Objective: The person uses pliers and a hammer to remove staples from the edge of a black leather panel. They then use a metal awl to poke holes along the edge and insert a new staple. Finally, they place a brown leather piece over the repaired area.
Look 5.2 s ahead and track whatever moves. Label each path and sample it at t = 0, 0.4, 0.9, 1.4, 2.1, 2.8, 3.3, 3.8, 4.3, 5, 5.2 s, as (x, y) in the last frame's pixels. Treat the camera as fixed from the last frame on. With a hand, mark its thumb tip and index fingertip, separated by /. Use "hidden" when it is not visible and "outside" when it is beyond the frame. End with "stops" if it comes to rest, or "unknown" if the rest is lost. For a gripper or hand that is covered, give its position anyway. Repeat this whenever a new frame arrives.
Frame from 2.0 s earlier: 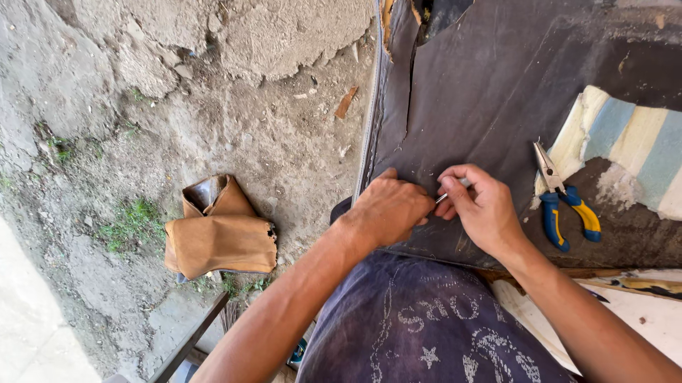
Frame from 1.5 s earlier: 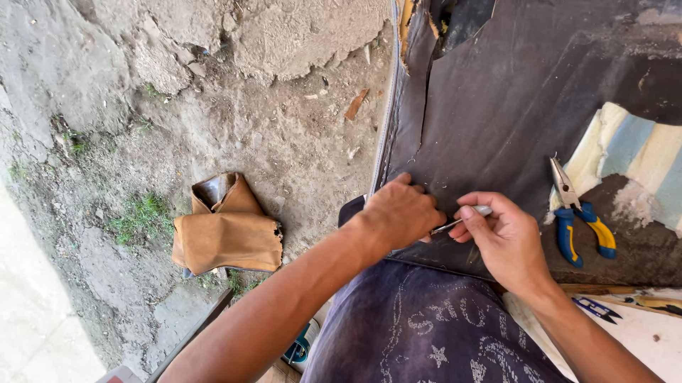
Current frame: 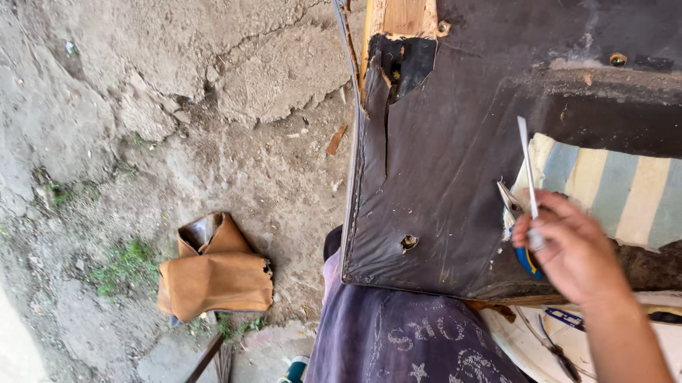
metal awl with gray handle: (530, 183) (460, 230) (451, 231) (472, 212) (455, 231) (473, 218) (473, 212) (441, 224) (451, 222) (440, 202) (439, 191)
torn dark leather strip with tan backing: (362, 85) (362, 85) (362, 85) (362, 85) (362, 85) (372, 70) (300, 86) (308, 204) (371, 72) (357, 91) (351, 124)
left hand: (424, 322)/(424, 294) (420, 323)/(419, 294) (382, 307)/(379, 279) (382, 259)/(376, 234) (448, 204)/(440, 172) (404, 94)/(385, 84) (324, 186)/(321, 179) (329, 233)/(336, 226) (358, 112)/(355, 88) (353, 136)/(349, 129) (338, 146)/(342, 138)
right hand: (539, 222)/(527, 199) (470, 272)/(457, 242) (458, 270)/(446, 243) (478, 251)/(470, 229) (462, 262)/(454, 239) (477, 256)/(469, 231) (476, 248)/(469, 223) (448, 255)/(442, 232) (462, 256)/(456, 234) (448, 211)/(439, 194) (447, 200)/(438, 183)

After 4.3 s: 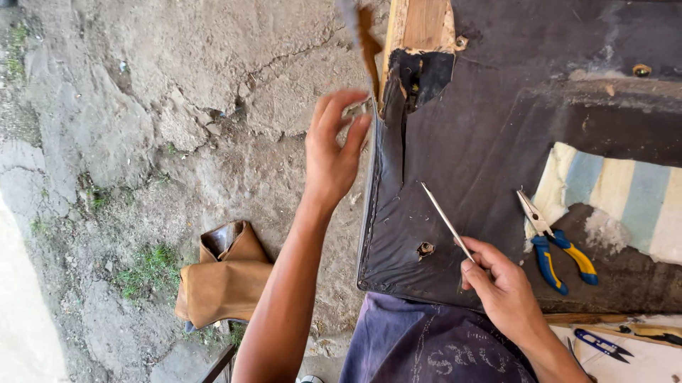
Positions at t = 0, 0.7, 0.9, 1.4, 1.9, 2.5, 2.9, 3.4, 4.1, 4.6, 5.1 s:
metal awl with gray handle: (453, 231) (441, 209) (440, 199) (460, 210) (451, 235) stops
torn dark leather strip with tan backing: (376, 85) (365, 107) (359, 137) (323, 130) (293, 275) (380, 280) (398, 288) (409, 292) (411, 291) (258, 250) (352, 168)
left hand: (364, 121)/(361, 99) (360, 148)/(357, 142) (346, 157)/(350, 150) (326, 187)/(337, 178) (344, 271)/(349, 253) (307, 195)/(315, 200) (413, 112)/(379, 106) (407, 110)/(378, 106) (391, 139)/(376, 123) (348, 231)/(354, 217) (374, 231)/(367, 197)
right hand: (464, 266)/(459, 244) (449, 219)/(441, 203) (448, 208)/(441, 193) (480, 224)/(482, 214) (404, 205)/(360, 234) (362, 233)/(353, 240) (383, 237)/(386, 260) (398, 268)/(409, 291) (412, 275)/(403, 273) (398, 223)/(377, 193) (398, 208)/(388, 181)

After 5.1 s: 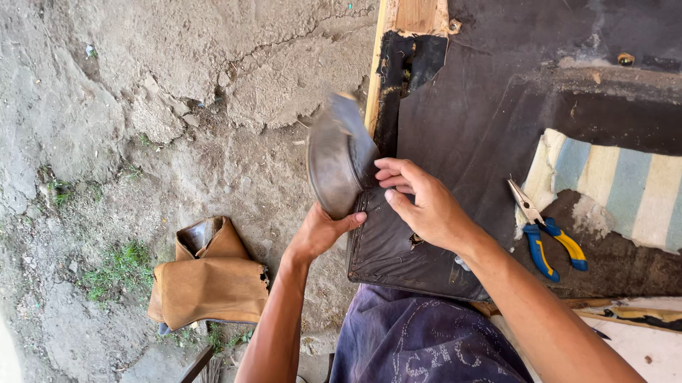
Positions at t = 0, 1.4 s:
metal awl with gray handle: (460, 261) (439, 220)
left hand: (364, 220)/(356, 185) (367, 188)/(362, 192)
right hand: (390, 194)/(379, 166) (445, 238)/(458, 232)

